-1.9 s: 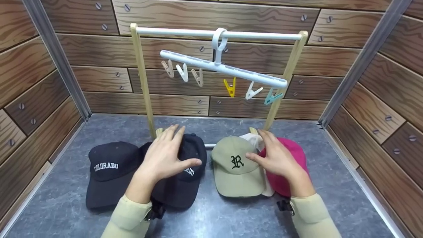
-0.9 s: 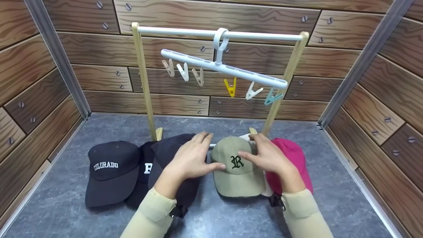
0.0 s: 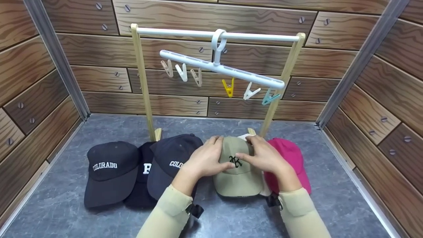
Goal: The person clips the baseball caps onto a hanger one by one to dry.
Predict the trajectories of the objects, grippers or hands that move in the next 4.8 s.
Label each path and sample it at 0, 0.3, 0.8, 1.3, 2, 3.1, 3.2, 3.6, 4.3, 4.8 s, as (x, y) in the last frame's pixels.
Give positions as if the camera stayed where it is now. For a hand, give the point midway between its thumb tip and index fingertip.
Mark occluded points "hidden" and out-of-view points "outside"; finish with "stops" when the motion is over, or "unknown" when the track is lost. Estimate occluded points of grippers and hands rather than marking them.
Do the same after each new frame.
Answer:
left hand: (234, 152) (235, 150) (231, 149) (232, 148) (230, 148) (227, 149) (227, 149) (227, 150) (227, 148) (228, 145)

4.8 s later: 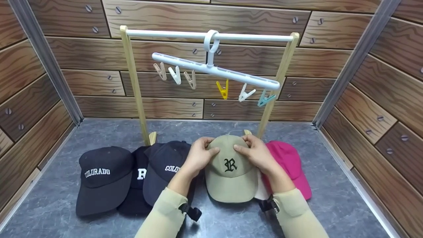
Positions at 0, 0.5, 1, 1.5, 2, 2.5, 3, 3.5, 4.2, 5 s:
olive baseball cap with R logo: (231, 169) (230, 166) (230, 164) (230, 163) (230, 161) (230, 159) (230, 158) (232, 156) (235, 151) (235, 147)
left hand: (224, 147) (224, 144) (224, 142) (224, 140) (225, 137) (225, 136) (226, 135) (228, 133) (231, 129) (233, 125)
right hand: (241, 147) (242, 145) (242, 144) (242, 143) (243, 141) (244, 140) (245, 139) (247, 137) (250, 131) (252, 129)

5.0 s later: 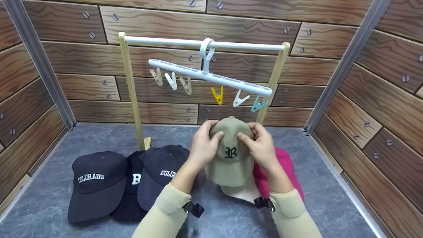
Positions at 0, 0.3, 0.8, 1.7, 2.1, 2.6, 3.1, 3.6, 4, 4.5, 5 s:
olive baseball cap with R logo: (230, 152) (231, 151) (232, 148) (233, 143) stops
left hand: (228, 130) (229, 129) (230, 126) (232, 121) stops
right hand: (246, 134) (247, 133) (248, 130) (249, 127) (250, 126) (251, 125) (254, 121) (262, 112) (265, 108) stops

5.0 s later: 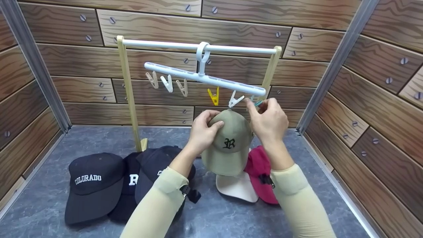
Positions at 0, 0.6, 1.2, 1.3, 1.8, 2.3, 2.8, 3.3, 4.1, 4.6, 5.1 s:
olive baseball cap with R logo: (228, 143) (227, 143) (225, 143) (225, 143) (221, 144) (217, 144) (214, 144) (211, 143) (209, 143) stops
left hand: (228, 121) (227, 121) (225, 122) (225, 122) (221, 123) (217, 123) (213, 123) (210, 123) (209, 124) stops
right hand: (258, 108) (258, 104) (257, 95) (256, 95) (251, 90) (245, 88) (240, 85) (233, 83) (234, 79) (233, 76) (231, 75)

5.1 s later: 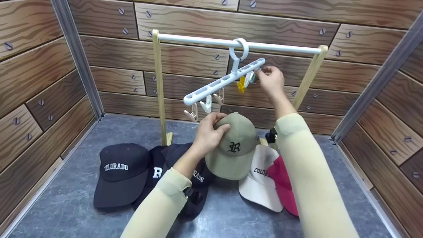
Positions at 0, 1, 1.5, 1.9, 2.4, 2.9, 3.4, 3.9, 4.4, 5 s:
right hand: (264, 74) (265, 77) (264, 84) (261, 91) (256, 98) (253, 103) (252, 105) (252, 107) stops

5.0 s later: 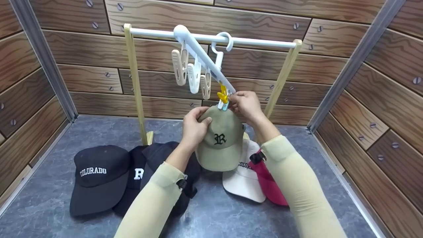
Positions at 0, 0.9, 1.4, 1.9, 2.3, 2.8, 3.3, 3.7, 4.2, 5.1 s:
olive baseball cap with R logo: (219, 138) (221, 137) (219, 136) (219, 137) (219, 137) (218, 135) (217, 130) (214, 125) (211, 121) (216, 124)
white hanger with colored clips: (215, 71) (211, 72) (204, 72) (199, 70) (198, 68) (198, 69) stops
left hand: (217, 117) (218, 117) (215, 117) (212, 118) (211, 121) (209, 121) (207, 117) (205, 113) (204, 113) (205, 117)
right hand: (234, 103) (233, 104) (231, 106) (229, 115) (231, 120) (230, 119) (229, 115) (227, 109) (226, 111) (234, 115)

